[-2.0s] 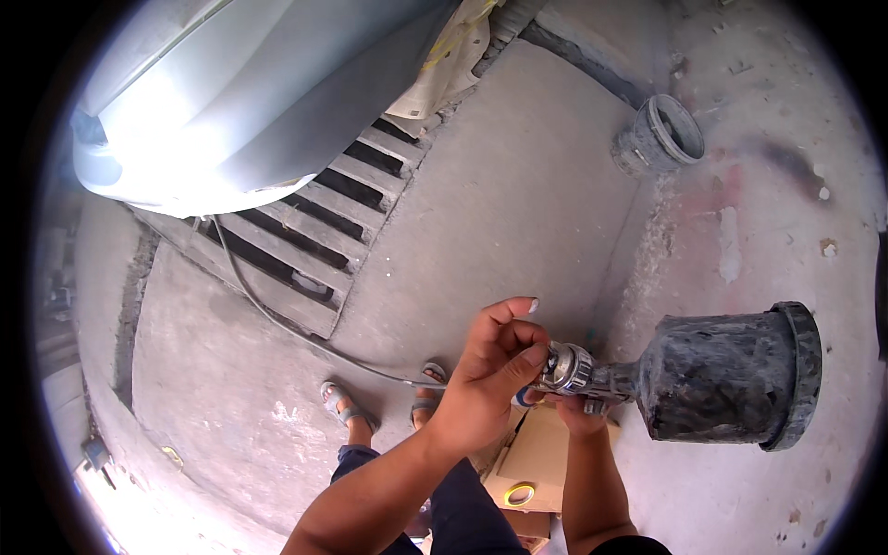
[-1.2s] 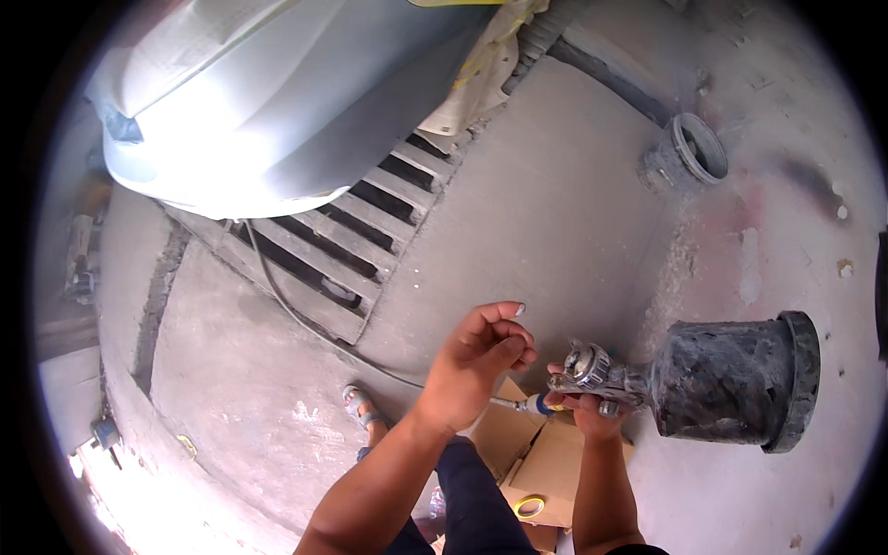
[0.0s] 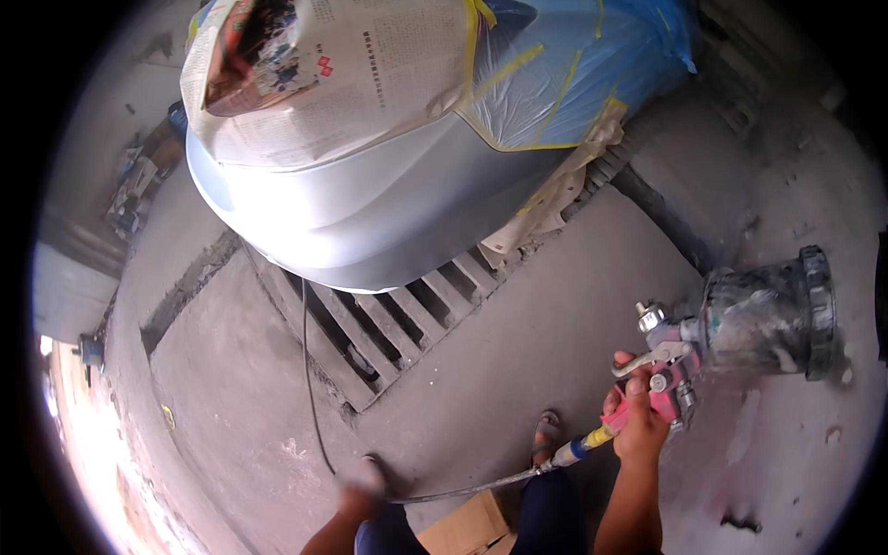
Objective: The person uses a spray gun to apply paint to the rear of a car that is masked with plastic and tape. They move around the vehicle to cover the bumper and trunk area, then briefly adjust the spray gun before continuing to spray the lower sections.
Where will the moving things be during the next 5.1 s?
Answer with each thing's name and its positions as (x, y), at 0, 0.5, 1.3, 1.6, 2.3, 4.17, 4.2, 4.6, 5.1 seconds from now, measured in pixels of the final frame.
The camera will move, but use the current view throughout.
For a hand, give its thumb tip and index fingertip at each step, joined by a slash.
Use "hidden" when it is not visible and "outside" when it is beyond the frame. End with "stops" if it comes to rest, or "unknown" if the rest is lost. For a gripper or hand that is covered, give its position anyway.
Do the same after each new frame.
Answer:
pink spray gun with paint cup: (701, 336) (665, 271) (632, 298) (678, 232) (549, 362) (456, 412) (468, 403) (596, 302) (445, 400)
black air hose: (330, 466) (412, 462) (388, 457) (415, 442) (355, 478) (323, 478) (325, 474) (377, 455) (337, 467)
left hand: (385, 502)/(374, 496) (459, 505)/(453, 503) (452, 505)/(443, 499) (470, 483)/(462, 481) (408, 521)/(403, 522) (381, 507)/(380, 509) (381, 505)/(379, 508) (436, 474)/(433, 475) (394, 500)/(393, 501)
right hand: (639, 378)/(636, 362) (633, 314)/(628, 302) (601, 343)/(594, 340) (651, 262)/(645, 271) (515, 392)/(517, 401) (443, 410)/(453, 411) (445, 406)/(456, 408) (562, 317)/(558, 322) (442, 400)/(449, 399)

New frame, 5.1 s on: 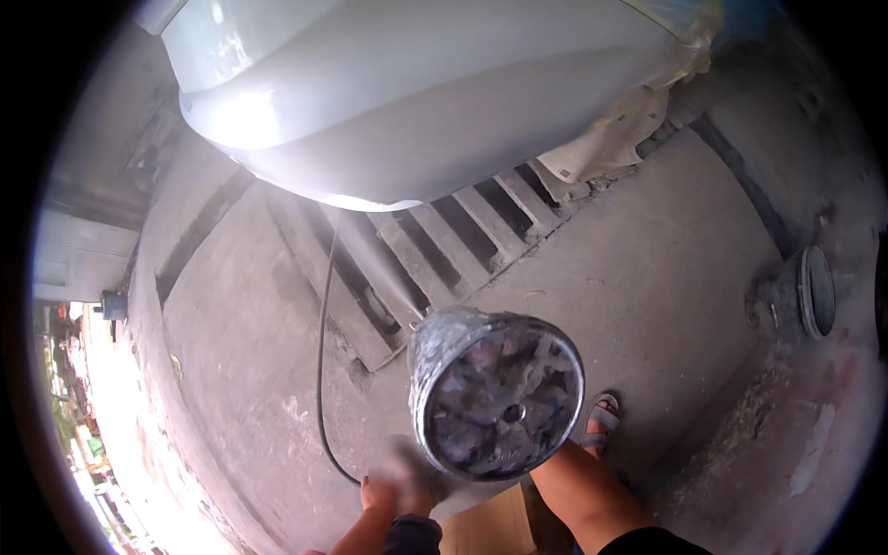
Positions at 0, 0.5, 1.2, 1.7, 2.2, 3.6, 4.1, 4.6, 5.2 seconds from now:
pink spray gun with paint cup: (472, 377) (704, 231) (640, 240) (534, 290) (633, 238) (627, 221) (540, 236) (700, 208) (720, 175)
black air hose: (325, 444) (393, 423) (357, 435) (311, 442) (360, 424) (410, 390) (398, 405) (452, 426) (494, 387)
left hand: (395, 491)/(394, 491) (474, 444)/(468, 445) (423, 461)/(421, 460) (380, 485)/(376, 484) (428, 443)/(421, 442) (459, 447)/(456, 447) (468, 466)/(451, 475) (516, 462)/(506, 458) (559, 405)/(550, 410)
right hand: (468, 378)/(479, 375) (656, 252)/(653, 261) (598, 263)/(596, 273) (499, 326)/(502, 334) (600, 252)/(594, 258) (607, 239)/(598, 241) (545, 279)/(534, 276) (682, 230)/(675, 232) (719, 205)/(713, 207)

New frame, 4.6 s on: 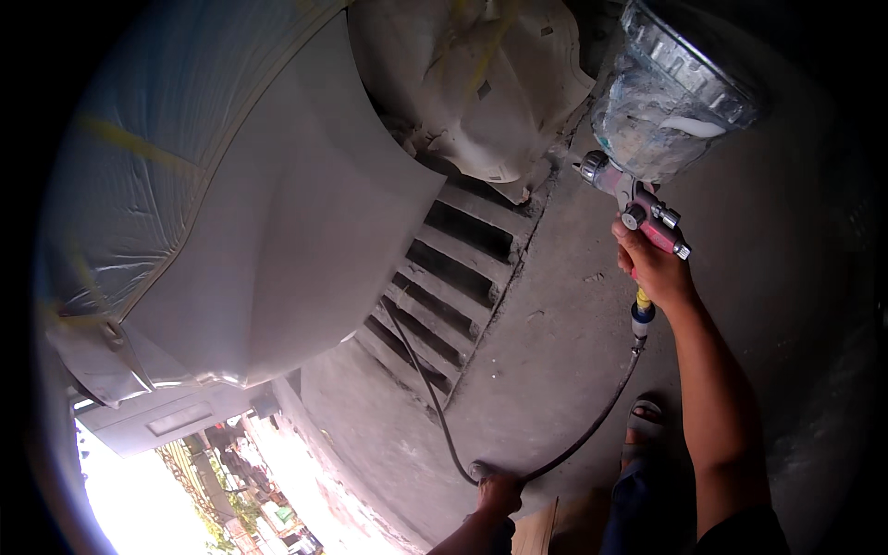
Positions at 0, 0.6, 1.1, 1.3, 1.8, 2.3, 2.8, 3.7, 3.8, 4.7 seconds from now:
pink spray gun with paint cup: (641, 160) (622, 95) (580, 5) (546, 86) (584, 31) (781, 27) (725, 266) (335, 550) outside outside
black air hose: (461, 470) (470, 446) (528, 428) (552, 436) (540, 453) (488, 466) (448, 497) (378, 485) (375, 487) (373, 501)
left hand: (524, 494)/(518, 489) (540, 453)/(537, 455) (603, 425)/(598, 428) (625, 429)/(620, 432) (607, 457)/(599, 460) (555, 487)/(543, 485) (511, 520)/(502, 516) (412, 521)/(414, 518) (408, 523)/(410, 519) (402, 531)/(407, 526)
right hand: (611, 229)/(615, 225) (619, 185)/(623, 183) (602, 59)/(602, 75) (579, 123)/(581, 128) (605, 86)/(608, 100) (733, 96)/(716, 72) (617, 453)/(606, 382) outside/(327, 534) outside/(272, 541) outside

